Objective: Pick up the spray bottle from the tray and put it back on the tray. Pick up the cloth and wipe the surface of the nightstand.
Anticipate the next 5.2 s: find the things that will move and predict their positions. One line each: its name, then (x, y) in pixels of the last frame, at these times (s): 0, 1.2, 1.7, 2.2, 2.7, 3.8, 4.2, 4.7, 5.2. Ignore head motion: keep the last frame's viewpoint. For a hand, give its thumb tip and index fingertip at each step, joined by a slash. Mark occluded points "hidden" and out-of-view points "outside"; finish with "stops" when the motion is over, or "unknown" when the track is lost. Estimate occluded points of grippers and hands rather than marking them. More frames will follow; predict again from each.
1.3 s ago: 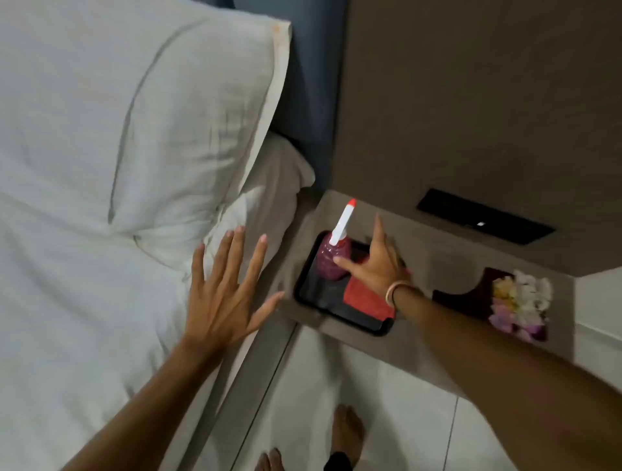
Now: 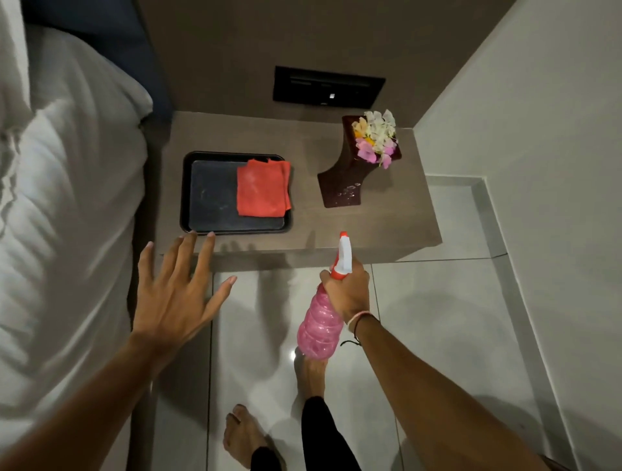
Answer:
pink spray bottle: (327, 309) (194, 158) (208, 148) stops
red cloth: (263, 188) (263, 188) (266, 180) (266, 181) (334, 230) (382, 211) (370, 153) (347, 184) (388, 193)
left hand: (226, 276)/(200, 236) (181, 236)/(142, 208) (259, 211)/(246, 188) (266, 186)/(250, 187) (327, 227)/(323, 213) (390, 126)/(387, 105) (386, 111)/(384, 97) (386, 108)/(385, 94) (389, 116)/(387, 98)
right hand: (320, 272)/(332, 259) (178, 169)/(207, 132) (281, 187)/(290, 186) (284, 191)/(290, 186) (341, 220)/(324, 223) (394, 207)/(382, 205) (355, 169)/(383, 152) (320, 197)/(340, 176) (372, 208)/(391, 198)

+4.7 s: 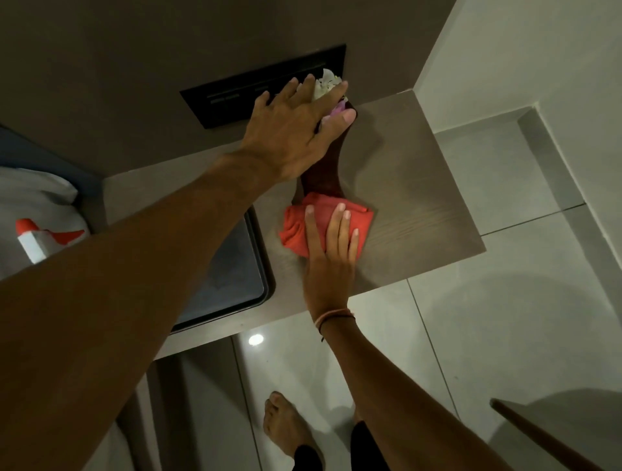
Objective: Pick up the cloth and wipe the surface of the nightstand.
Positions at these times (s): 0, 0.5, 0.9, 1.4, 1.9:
red cloth: (326, 225) (383, 232) (340, 207) (297, 297) (311, 308)
left hand: (343, 114)/(340, 84) (350, 128)/(345, 91) (351, 133)/(346, 95) (359, 164)/(353, 114) (307, 188)/(283, 137)
right hand: (298, 244)/(316, 211) (367, 253)/(392, 228) (314, 230)/(350, 196) (261, 303)/(261, 300) (334, 298)/(326, 276)

